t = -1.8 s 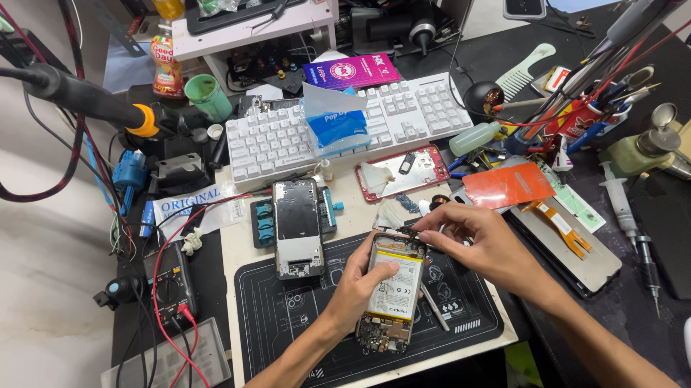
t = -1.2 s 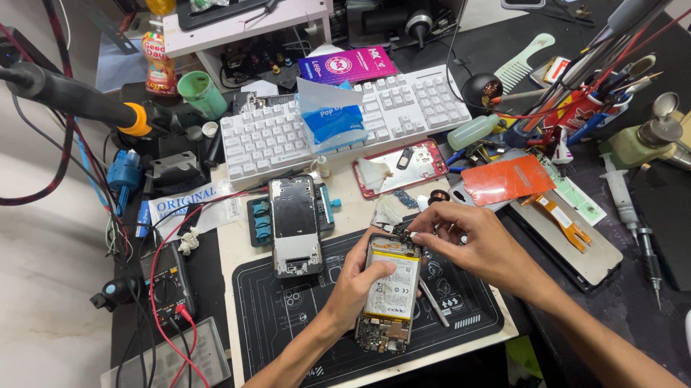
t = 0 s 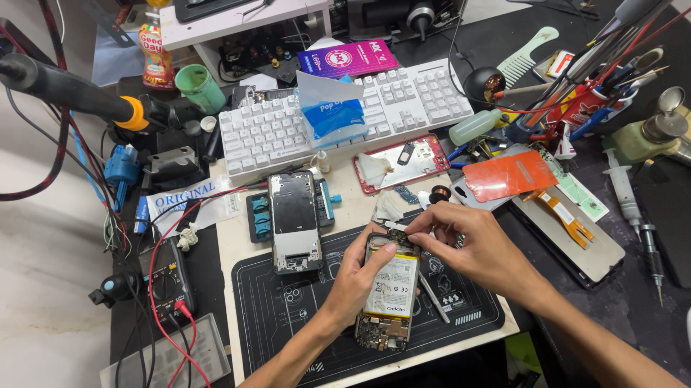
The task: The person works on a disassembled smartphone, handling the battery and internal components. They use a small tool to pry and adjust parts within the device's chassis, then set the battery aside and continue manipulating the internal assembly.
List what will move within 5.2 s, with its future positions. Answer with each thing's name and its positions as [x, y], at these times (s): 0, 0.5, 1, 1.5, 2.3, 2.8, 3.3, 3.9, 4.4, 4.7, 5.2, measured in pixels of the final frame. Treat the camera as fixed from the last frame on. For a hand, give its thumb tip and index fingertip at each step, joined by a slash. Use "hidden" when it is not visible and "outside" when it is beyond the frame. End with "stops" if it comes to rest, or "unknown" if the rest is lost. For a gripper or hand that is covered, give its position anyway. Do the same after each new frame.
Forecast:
left hand: [392, 246]/[402, 240] [388, 247]/[399, 237] [387, 244]/[396, 239] [390, 246]/[396, 243] [388, 243]/[395, 245] [387, 241]/[392, 245] [387, 244]/[394, 243] [387, 242]/[392, 246] stops
right hand: [415, 243]/[414, 232] [415, 242]/[412, 232] [415, 246]/[414, 236] [413, 247]/[412, 236] [411, 244]/[413, 235] [408, 247]/[412, 236] [409, 244]/[412, 238] [408, 244]/[404, 241] [409, 242]/[402, 239] [408, 246]/[405, 231] [418, 255]/[404, 237]

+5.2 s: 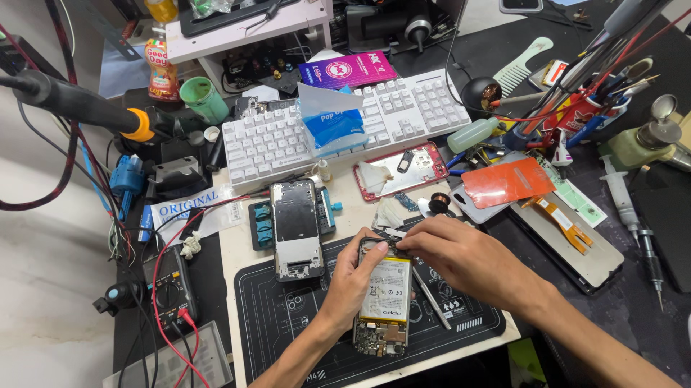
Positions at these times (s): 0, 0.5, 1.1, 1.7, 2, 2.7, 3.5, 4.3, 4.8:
right hand: [418, 261]/[403, 244] [431, 267]/[401, 244] [414, 248]/[403, 247] [414, 251]/[405, 248] [410, 251]/[404, 248] [407, 245]/[396, 250] [401, 259]/[402, 257] [399, 258]/[403, 261] [402, 258]/[400, 255]

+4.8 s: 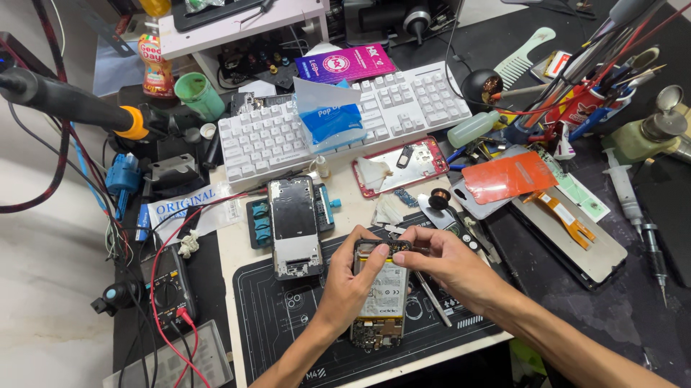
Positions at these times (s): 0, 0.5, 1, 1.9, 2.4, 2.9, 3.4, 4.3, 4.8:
opened smartphone chassis with white battery: [380, 294] [380, 294] [379, 294] [378, 295] [378, 298] [371, 302] [353, 314] [409, 279] [411, 293]
small dark circuit board: [399, 247] [399, 246] [399, 248] [396, 256] [400, 259] [397, 257] [388, 271] [386, 243] [396, 260]
left hand: [384, 250]/[382, 254] [382, 252]/[382, 257] [385, 250]/[382, 256] [381, 261]/[377, 264] [386, 264]/[382, 267] [385, 256]/[382, 261] [379, 256]/[386, 263] [377, 258]/[383, 251] [384, 276]/[391, 262]
right hand: [399, 258]/[397, 254] [397, 257]/[399, 258] [398, 261]/[399, 258] [397, 271]/[397, 266] [401, 272]/[408, 272] [399, 271]/[404, 273] [408, 300]/[391, 263] [408, 263]/[401, 255] [403, 278]/[406, 272]

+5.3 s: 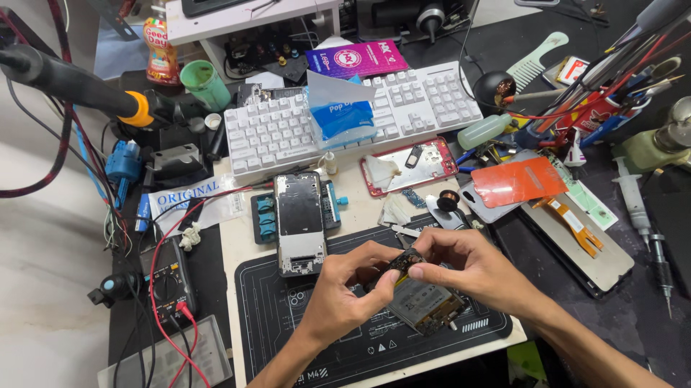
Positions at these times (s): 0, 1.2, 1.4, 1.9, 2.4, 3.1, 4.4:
opened smartphone chassis with white battery: [419, 295] [414, 265] [409, 249] [426, 233] [478, 247] [395, 217] [381, 211]
small dark circuit board: [407, 260] [387, 226] [374, 213] [377, 210] [415, 242] [391, 275] [390, 266]
left hand: [395, 276]/[403, 261] [375, 242]/[382, 231] [363, 230]/[370, 221] [368, 230]/[377, 220] [388, 244]/[402, 240] [385, 249]/[386, 212] [373, 240]/[371, 200]
right hand: [415, 275]/[417, 271] [419, 274]/[415, 251] [433, 266]/[427, 250] [450, 235]/[438, 222] [493, 237]/[480, 221] [457, 177]/[456, 163] [426, 156]/[434, 145]

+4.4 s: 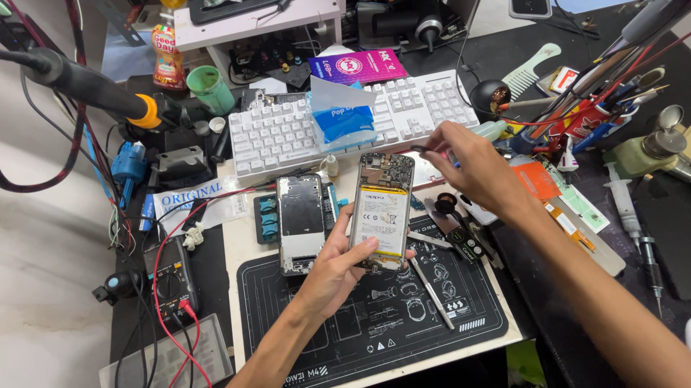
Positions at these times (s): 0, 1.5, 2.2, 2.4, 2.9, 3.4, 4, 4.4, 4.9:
opened smartphone chassis with white battery: [382, 211] [394, 221] [389, 216] [388, 216] [387, 215] [382, 212] [380, 212] [379, 212] [388, 220]
small dark circuit board: [391, 264] [401, 274] [400, 267] [400, 267] [400, 265] hidden hidden hidden hidden
small black loudspeaker module: [419, 149] [423, 225] [428, 219] [425, 224] [421, 239] [398, 249] [385, 260] [387, 259] [391, 263]
left hand: [375, 239]/[373, 200] [382, 276]/[378, 210] [383, 269]/[371, 205] [381, 270]/[369, 206] [381, 269]/[367, 205] [377, 267]/[365, 205] [374, 269]/[364, 203] [378, 259]/[363, 203] [379, 264]/[374, 212]
right hand: [426, 159]/[434, 148] [426, 236]/[422, 217] [433, 229]/[422, 202] [432, 238]/[416, 204] [428, 252]/[417, 223] [414, 263]/[409, 240] [413, 277]/[400, 257] [420, 282]/[397, 256] [418, 276]/[398, 261]

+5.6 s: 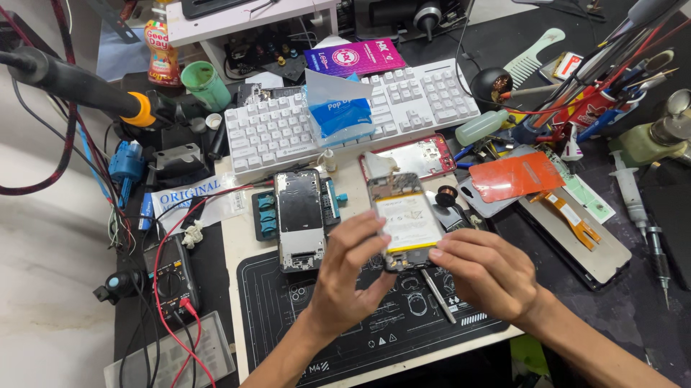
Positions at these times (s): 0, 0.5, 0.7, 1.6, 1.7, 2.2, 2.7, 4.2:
opened smartphone chassis with white battery: [405, 219] [400, 228] [400, 230] [399, 236] [401, 235] [400, 229] [412, 204] [398, 279]
small black loudspeaker module: [418, 257] [412, 260] [414, 265] [416, 272] [415, 272] [414, 266] [406, 241] [384, 232]
left hand: [399, 270]/[384, 239] [392, 269]/[392, 252] [392, 271]/[391, 255] [391, 275]/[392, 265] [389, 275]/[391, 264] [393, 273]/[389, 267] [398, 267]/[391, 229] [377, 240]/[389, 235]
right hand: [457, 246]/[439, 247] [446, 253]/[433, 252] [446, 256]/[436, 256] [447, 266]/[438, 263] [446, 266]/[438, 262] [446, 259]/[435, 258] [431, 257]/[424, 248] [404, 263]/[413, 252]

